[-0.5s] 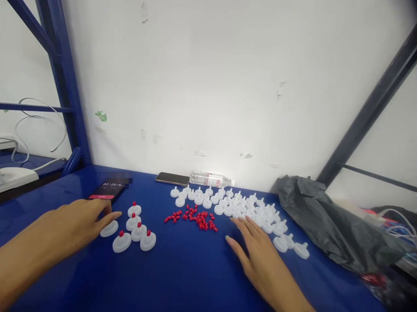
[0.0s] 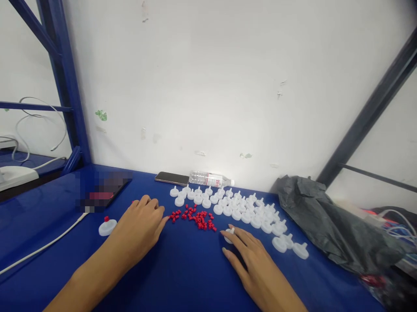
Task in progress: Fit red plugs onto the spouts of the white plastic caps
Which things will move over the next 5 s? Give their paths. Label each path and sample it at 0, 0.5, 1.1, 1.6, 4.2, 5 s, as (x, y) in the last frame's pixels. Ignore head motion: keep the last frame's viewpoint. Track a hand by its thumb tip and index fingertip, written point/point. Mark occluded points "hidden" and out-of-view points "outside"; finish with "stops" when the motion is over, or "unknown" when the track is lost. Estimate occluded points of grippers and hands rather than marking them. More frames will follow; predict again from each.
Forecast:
white plastic spout cap: (229, 235) (226, 247) (214, 263) (211, 270) (224, 264) (159, 190)
small red plug: hidden hidden (200, 237) (201, 251) hidden hidden
left hand: (165, 215)/(159, 221) (165, 223)/(167, 230) (199, 241)/(203, 250) (203, 254)/(211, 262) (208, 263)/(205, 280) (155, 186)/(157, 189)
right hand: (231, 253)/(223, 234) (231, 253)/(218, 243) (218, 275)/(216, 259) (214, 284)/(213, 262) (222, 279)/(225, 279) (226, 200)/(223, 198)

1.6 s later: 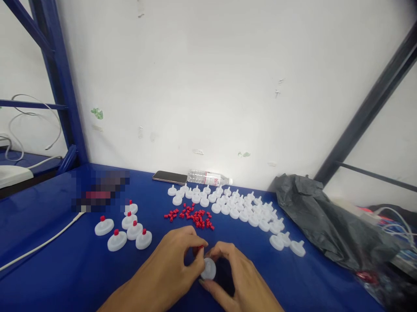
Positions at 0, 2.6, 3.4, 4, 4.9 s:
white plastic spout cap: (208, 269) (220, 263) (156, 189) (155, 198) hidden
left hand: (200, 253)/(208, 261) (204, 261)/(202, 279) (152, 185)/(154, 188) (164, 183)/(164, 184) (174, 193)/(177, 190)
right hand: (211, 282)/(210, 261) (219, 278)/(221, 277) (224, 199)/(221, 197) (222, 201)/(220, 200) (216, 208)/(215, 206)

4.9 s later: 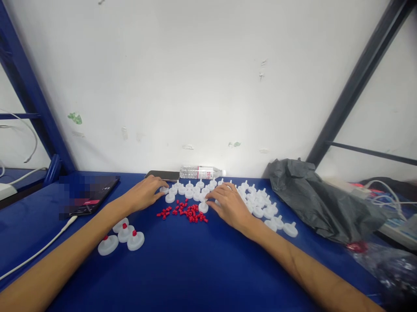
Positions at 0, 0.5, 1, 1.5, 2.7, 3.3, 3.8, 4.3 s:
white plastic spout cap: (203, 207) (202, 207) (211, 196) (205, 201) (200, 202) (201, 209) (170, 194) hidden
left hand: (165, 192)/(169, 189) (164, 191)/(167, 190) (161, 201)/(160, 200) unknown
right hand: (208, 201)/(206, 200) (204, 205)/(202, 201) (208, 199)/(205, 195) (205, 204)/(201, 201) (202, 211)/(198, 198) (204, 215)/(201, 204) (204, 206)/(197, 193) (203, 206)/(200, 193)

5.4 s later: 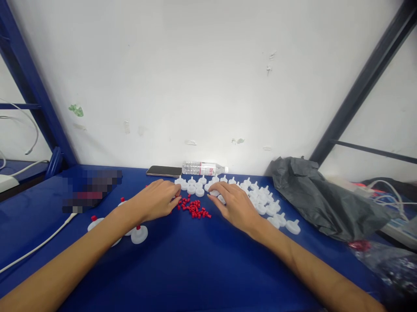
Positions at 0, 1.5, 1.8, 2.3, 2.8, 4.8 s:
white plastic spout cap: (216, 194) (205, 198) (205, 200) (173, 191) (153, 202) hidden
left hand: (178, 197)/(174, 200) (194, 197)/(195, 201) (194, 196)/(196, 203) (176, 178)/(174, 182) (157, 184)/(156, 191) (171, 200)/(171, 203)
right hand: (211, 196)/(209, 192) (210, 204)/(209, 207) (210, 205)/(208, 209) (207, 198)/(202, 188) (206, 199)/(203, 187) (208, 199)/(202, 196)

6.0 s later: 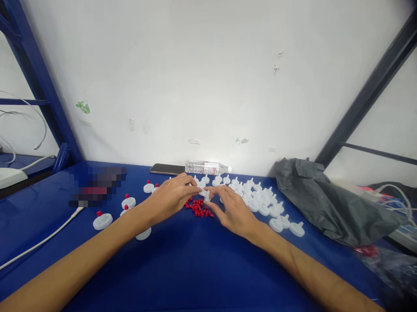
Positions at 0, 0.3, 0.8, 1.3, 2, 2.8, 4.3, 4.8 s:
left hand: (192, 192)/(203, 193) (197, 194)/(202, 195) (196, 193)/(201, 200) (198, 189)/(199, 198) (150, 182)/(143, 188) (170, 182)/(169, 186) (169, 207)/(169, 208) (181, 197)/(179, 200)
right hand: (209, 203)/(209, 200) (211, 203)/(211, 204) (217, 204)/(212, 209) (209, 204)/(206, 205) (210, 202)/(203, 199) (210, 200)/(204, 199) (203, 209)/(201, 197) (205, 208)/(200, 195)

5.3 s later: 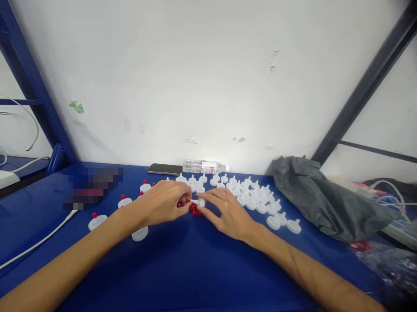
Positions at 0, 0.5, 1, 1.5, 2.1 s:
left hand: (187, 202)/(187, 205) (191, 200)/(193, 201) (195, 195)/(193, 202) (193, 198)/(188, 211) (198, 201)/(191, 218)
right hand: (202, 209)/(197, 196) (205, 206)/(198, 193) (207, 204)/(200, 188) (209, 206)/(199, 190) (215, 206)/(201, 194)

